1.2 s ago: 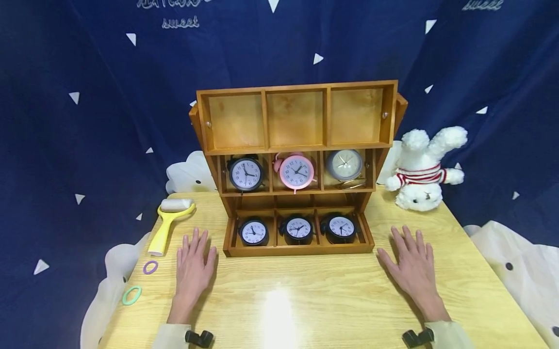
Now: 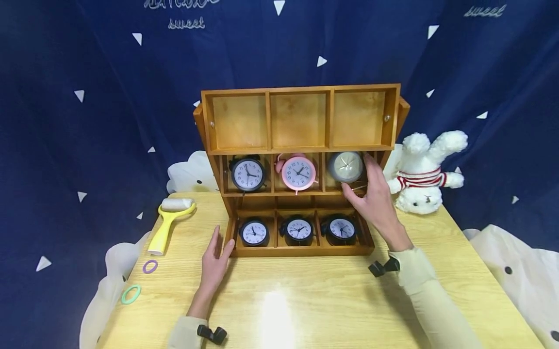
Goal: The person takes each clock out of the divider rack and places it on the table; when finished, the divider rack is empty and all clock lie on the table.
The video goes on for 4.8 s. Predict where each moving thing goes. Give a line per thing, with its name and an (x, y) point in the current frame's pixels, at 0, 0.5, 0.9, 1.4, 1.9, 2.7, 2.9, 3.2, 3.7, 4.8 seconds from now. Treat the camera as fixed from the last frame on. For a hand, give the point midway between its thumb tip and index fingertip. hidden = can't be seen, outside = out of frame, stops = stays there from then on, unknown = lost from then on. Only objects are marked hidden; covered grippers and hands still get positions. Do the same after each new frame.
grey-blue round clock: (347, 166) (345, 166) (345, 167) (345, 168) (350, 170) (378, 180) (386, 184) (395, 190) (401, 199) (381, 205)
right hand: (357, 170) (347, 166) (346, 168) (346, 169) (351, 170) (381, 181) (388, 186) (398, 191) (403, 199) (382, 206)

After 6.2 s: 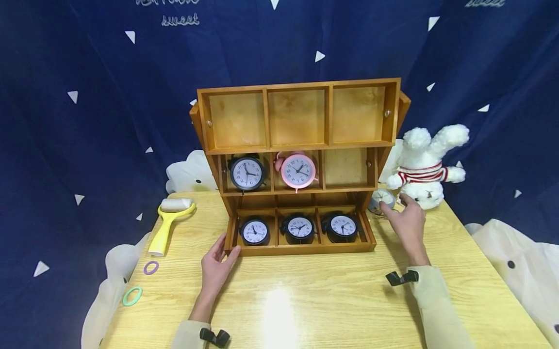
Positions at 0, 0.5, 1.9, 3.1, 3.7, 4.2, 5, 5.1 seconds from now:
right hand: (393, 198) (391, 189) (324, 181) (301, 175) (298, 173) (296, 173) (300, 177) (301, 179)

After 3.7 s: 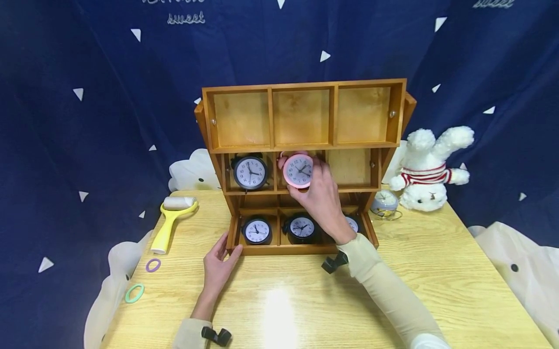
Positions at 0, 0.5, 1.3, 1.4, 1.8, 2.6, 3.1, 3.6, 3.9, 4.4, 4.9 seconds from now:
pink twin-bell alarm clock: (299, 171) (298, 170) (301, 175) (303, 177) (310, 184) (341, 195) (375, 202) (406, 207) (425, 210) (441, 218) (450, 230)
right hand: (302, 173) (300, 173) (304, 177) (304, 179) (313, 186) (344, 198) (379, 205) (410, 210) (429, 211) (443, 221) (452, 231)

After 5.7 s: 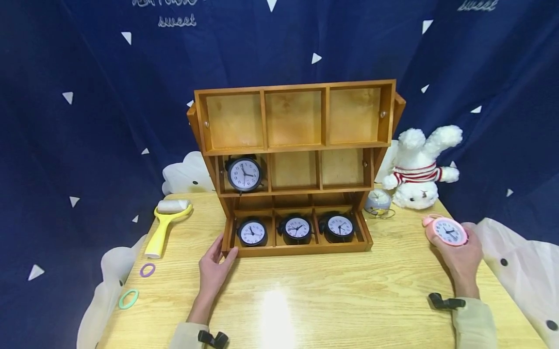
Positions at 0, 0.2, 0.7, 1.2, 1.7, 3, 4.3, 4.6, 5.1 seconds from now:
right hand: (444, 233) (441, 232) (444, 231) (448, 230) (459, 225) (361, 220) (341, 227) (340, 226) (343, 221)

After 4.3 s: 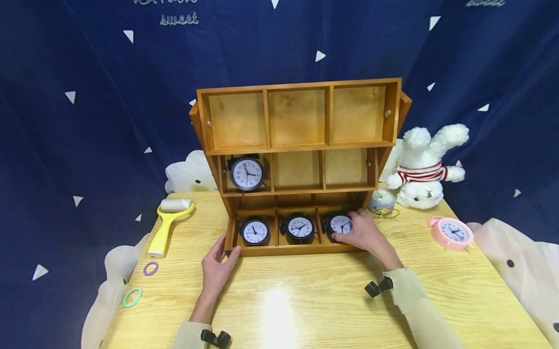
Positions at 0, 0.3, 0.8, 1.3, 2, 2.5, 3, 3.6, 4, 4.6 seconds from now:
black twin-bell alarm clock: (341, 226) (340, 225) (344, 222) (350, 221) (377, 228) (407, 231) (417, 233) stops
right hand: (344, 227) (344, 226) (346, 221) (353, 220) (380, 227) (408, 230) (418, 232) (417, 233) (416, 233) (418, 228)

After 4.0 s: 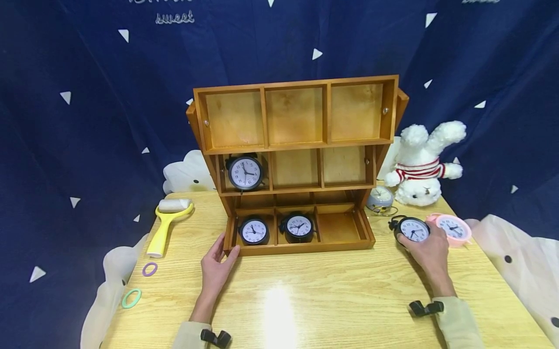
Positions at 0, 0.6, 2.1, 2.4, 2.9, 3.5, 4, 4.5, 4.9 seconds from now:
right hand: (415, 230) (416, 225) (356, 219) (341, 222) (314, 224) (305, 225) stops

